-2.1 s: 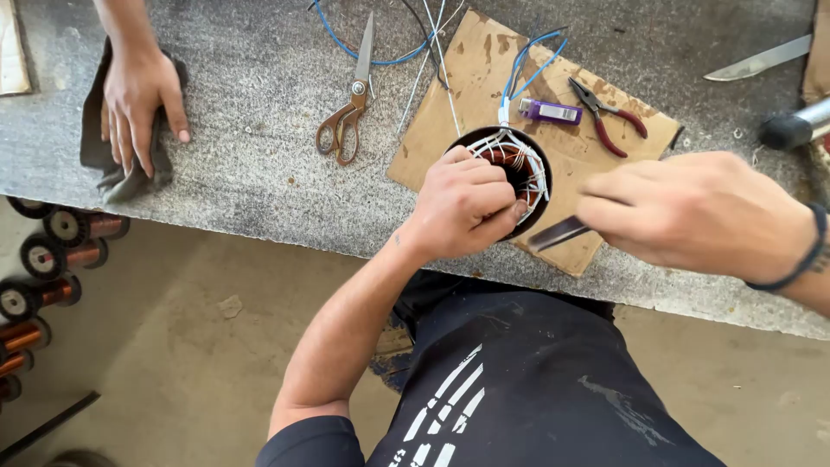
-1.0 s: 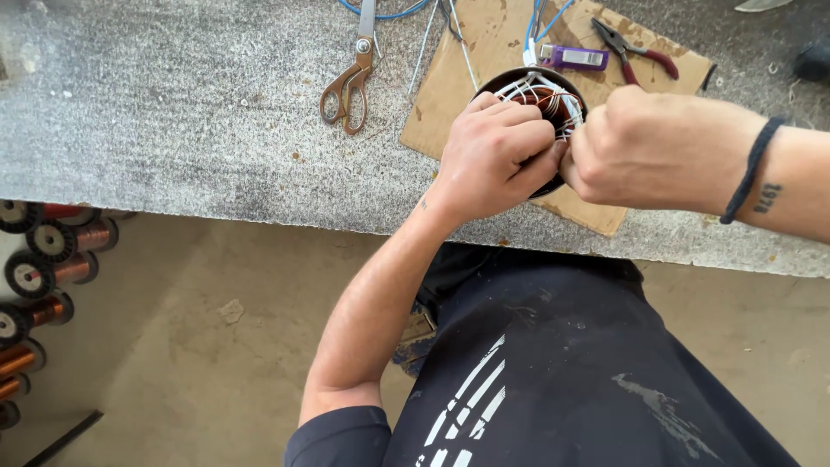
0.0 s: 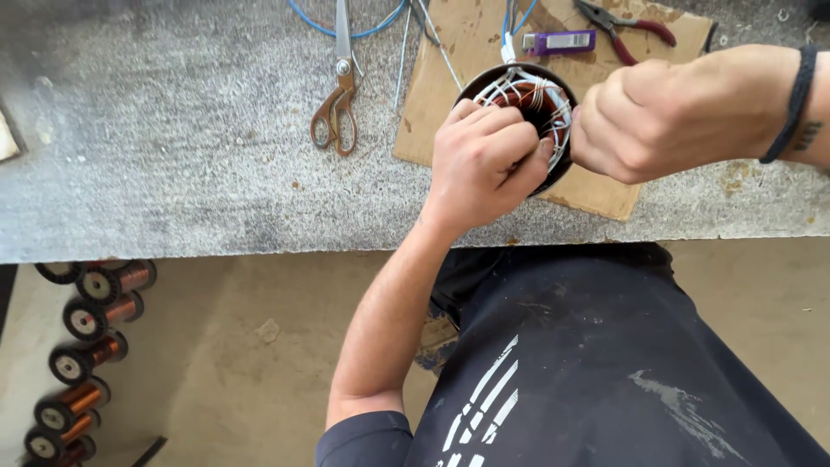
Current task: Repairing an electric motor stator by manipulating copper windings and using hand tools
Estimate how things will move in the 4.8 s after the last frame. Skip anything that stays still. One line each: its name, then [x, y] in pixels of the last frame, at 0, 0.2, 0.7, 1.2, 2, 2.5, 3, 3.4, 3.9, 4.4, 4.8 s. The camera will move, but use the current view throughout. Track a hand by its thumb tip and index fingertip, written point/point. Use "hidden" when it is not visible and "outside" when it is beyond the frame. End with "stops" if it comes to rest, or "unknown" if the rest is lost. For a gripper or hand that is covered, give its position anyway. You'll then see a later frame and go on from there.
copper-wound motor stator in round housing: [516, 128] [520, 130] [539, 121] [565, 116] [536, 121] [536, 116] [545, 124] [544, 119] [547, 116] [546, 117] [552, 109]
flat dark brown stick tool: hidden hidden [755, 130] [695, 102] [615, 121] [591, 148] [586, 106] [590, 133] [569, 102] [581, 106] [591, 110]
left hand: [548, 134]/[511, 164] [548, 140]/[506, 168] [557, 137]/[519, 166] [607, 138]/[580, 180] [597, 148]/[566, 183] [593, 153]/[565, 182] [600, 155]/[567, 187] [597, 157]/[566, 189] [603, 154]/[566, 186] stops
right hand: [594, 113]/[633, 119] [581, 119]/[627, 129] [753, 155]/[762, 88] [686, 123]/[698, 75] [599, 148]/[590, 92] [595, 143]/[607, 136] [577, 111]/[621, 102] [596, 119]/[605, 115] [567, 119]/[584, 99] [573, 110]/[589, 111] [581, 123]/[608, 106]

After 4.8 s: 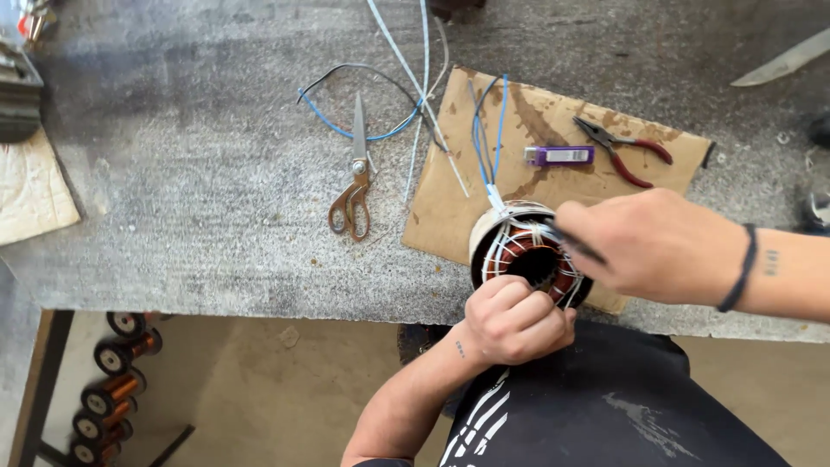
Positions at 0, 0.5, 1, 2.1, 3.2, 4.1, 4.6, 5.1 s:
flat dark brown stick tool: [575, 243] [560, 250] [559, 266] [595, 269] [592, 271] [589, 262] [595, 290] [565, 270]
right hand: [565, 253]/[589, 241] [552, 256]/[568, 247] [557, 272]/[578, 254] [587, 276]/[567, 212] [593, 316]/[576, 276] [579, 283]/[578, 252] [578, 286]/[577, 266] [562, 255]/[554, 243]

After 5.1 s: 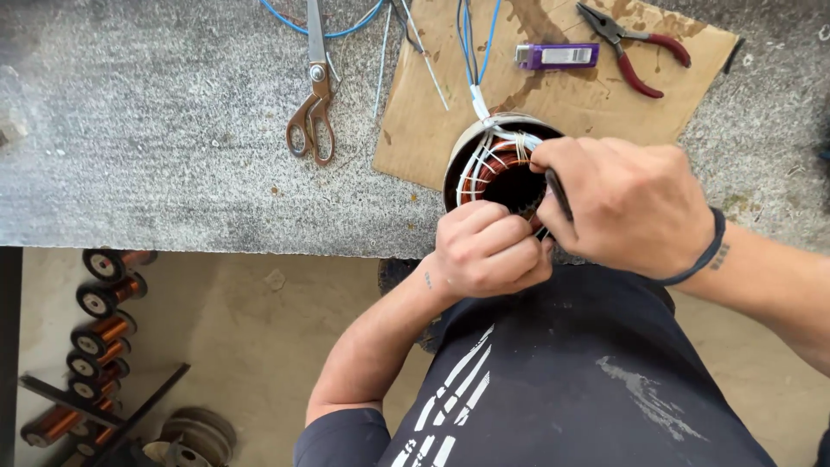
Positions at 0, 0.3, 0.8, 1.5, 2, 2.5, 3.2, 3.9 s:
flat dark brown stick tool: [559, 195] [588, 176] [528, 195] [605, 153] [654, 126] [651, 120] stops
left hand: [547, 236]/[515, 257] [552, 237]/[518, 256] [542, 235]/[512, 259] [554, 232]/[519, 257] [565, 203]/[526, 236] [573, 203]/[562, 219] [578, 217]/[566, 224] [546, 243]/[545, 242]
right hand: [557, 175]/[549, 160] [575, 168]/[560, 145] [533, 165]/[525, 167] [530, 158]/[526, 165] [657, 106]/[670, 55] [564, 218]/[570, 221] [584, 224]/[578, 219] [564, 208]/[577, 202]

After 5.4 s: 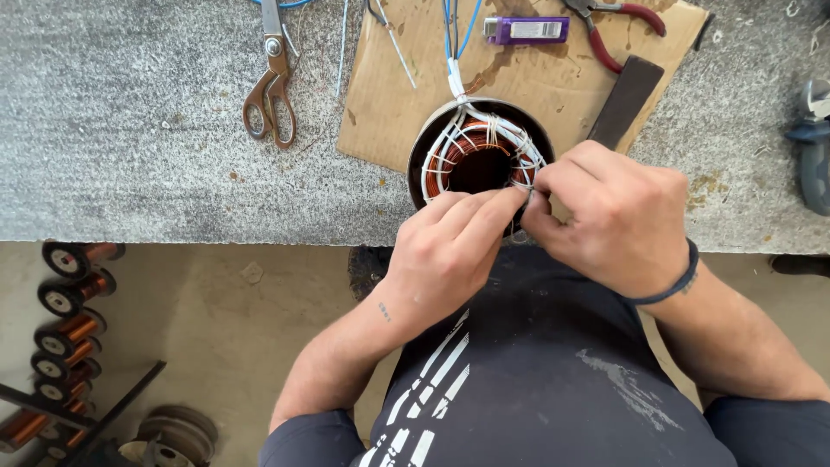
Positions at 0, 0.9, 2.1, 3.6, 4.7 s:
copper-wound motor stator in round housing: [481, 167] [479, 162] [480, 158] [485, 149] [487, 149]
left hand: [501, 209]/[520, 191] [507, 192]/[508, 214] [509, 208]/[513, 221] [497, 206]/[497, 227] [527, 182]/[530, 173]
right hand: [547, 178]/[548, 188] [551, 166]/[553, 185] [539, 216]/[537, 209] [522, 174]/[517, 196] [537, 199]/[534, 211]

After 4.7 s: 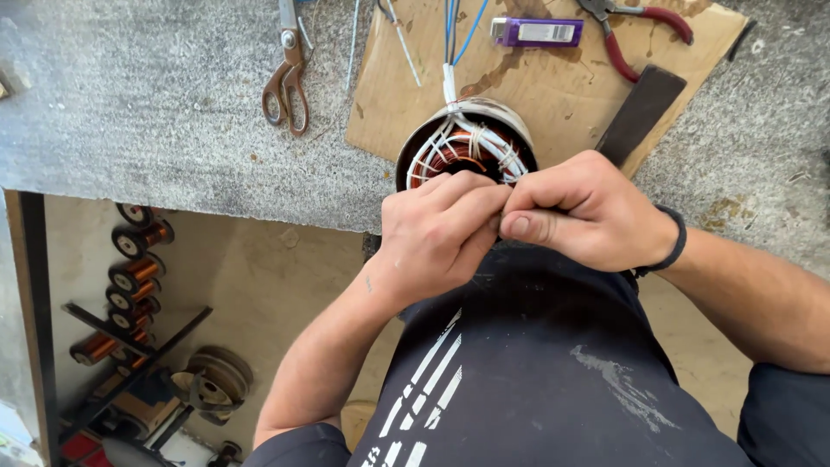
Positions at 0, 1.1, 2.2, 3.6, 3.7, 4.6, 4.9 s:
copper-wound motor stator in round housing: [467, 171] [460, 181] [441, 190] [466, 161] [467, 163] [457, 176] [458, 165]
left hand: [501, 208]/[508, 198] [498, 238]/[476, 251] [471, 241]/[451, 241] [472, 208]/[456, 220] [475, 200]/[462, 217] [480, 265]/[489, 246] [474, 230]/[485, 204]
right hand: [508, 227]/[511, 235] [511, 234]/[520, 252] [504, 194]/[547, 229] [461, 163]/[403, 130] [454, 157]/[427, 138] [476, 205]/[495, 195] [466, 247]/[496, 233]

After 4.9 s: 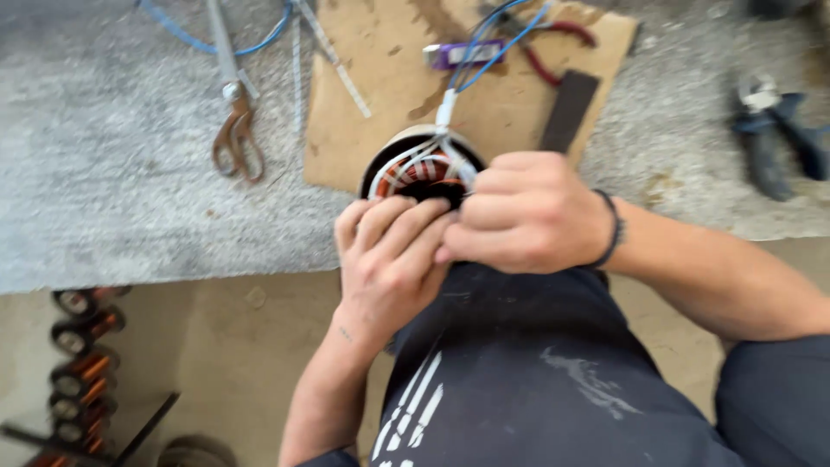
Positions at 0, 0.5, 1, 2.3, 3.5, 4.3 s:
copper-wound motor stator in round housing: [423, 185] [419, 199] [412, 210] [406, 212] [423, 208] [433, 198]
flat dark brown stick tool: [567, 114] [570, 110] [546, 269] [534, 216] [518, 237] [579, 229]
left hand: [449, 242]/[453, 218] [444, 214]/[437, 231] [440, 222]/[427, 230] [433, 221]/[412, 235] [443, 216]/[420, 236] [446, 218]/[433, 236]
right hand: [445, 258]/[469, 241] [550, 143]/[596, 56] [600, 312]/[542, 291] [500, 239]/[520, 240] [501, 265]/[500, 257] [543, 248]/[550, 247]

